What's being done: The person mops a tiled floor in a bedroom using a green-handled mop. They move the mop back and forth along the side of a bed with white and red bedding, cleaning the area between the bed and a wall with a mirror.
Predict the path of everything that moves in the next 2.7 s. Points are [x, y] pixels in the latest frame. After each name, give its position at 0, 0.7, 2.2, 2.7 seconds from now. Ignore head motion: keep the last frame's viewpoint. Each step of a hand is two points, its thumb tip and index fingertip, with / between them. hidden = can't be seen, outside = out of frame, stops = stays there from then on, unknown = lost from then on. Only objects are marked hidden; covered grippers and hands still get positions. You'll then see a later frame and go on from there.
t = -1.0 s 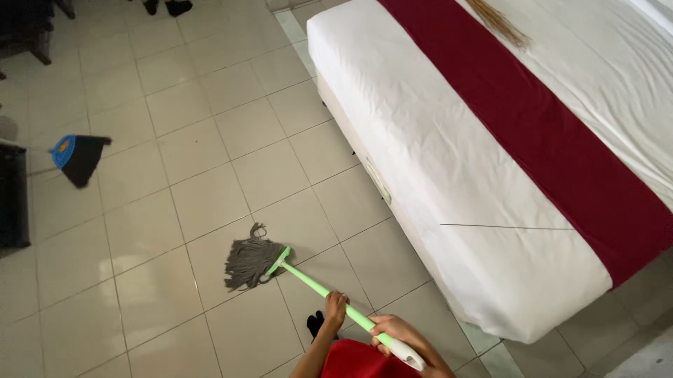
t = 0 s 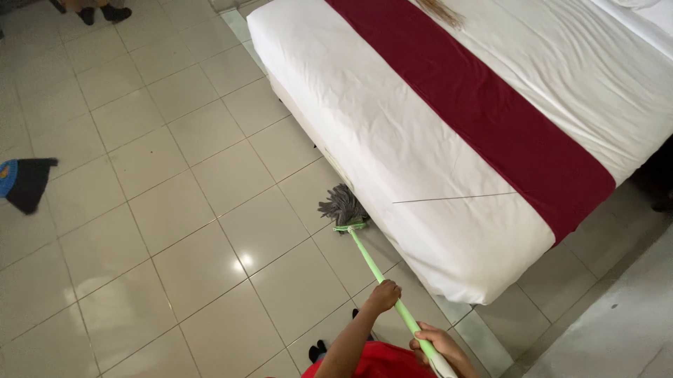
green-handled mop with gray strings: [371, 265] [249, 331] [426, 317] [361, 299]
left hand: [400, 292]/[397, 298] [281, 337]/[287, 345] [461, 352]/[458, 358] [386, 328]/[390, 325]
right hand: [415, 334]/[408, 324] outside/[304, 362] outside outside/[412, 356]

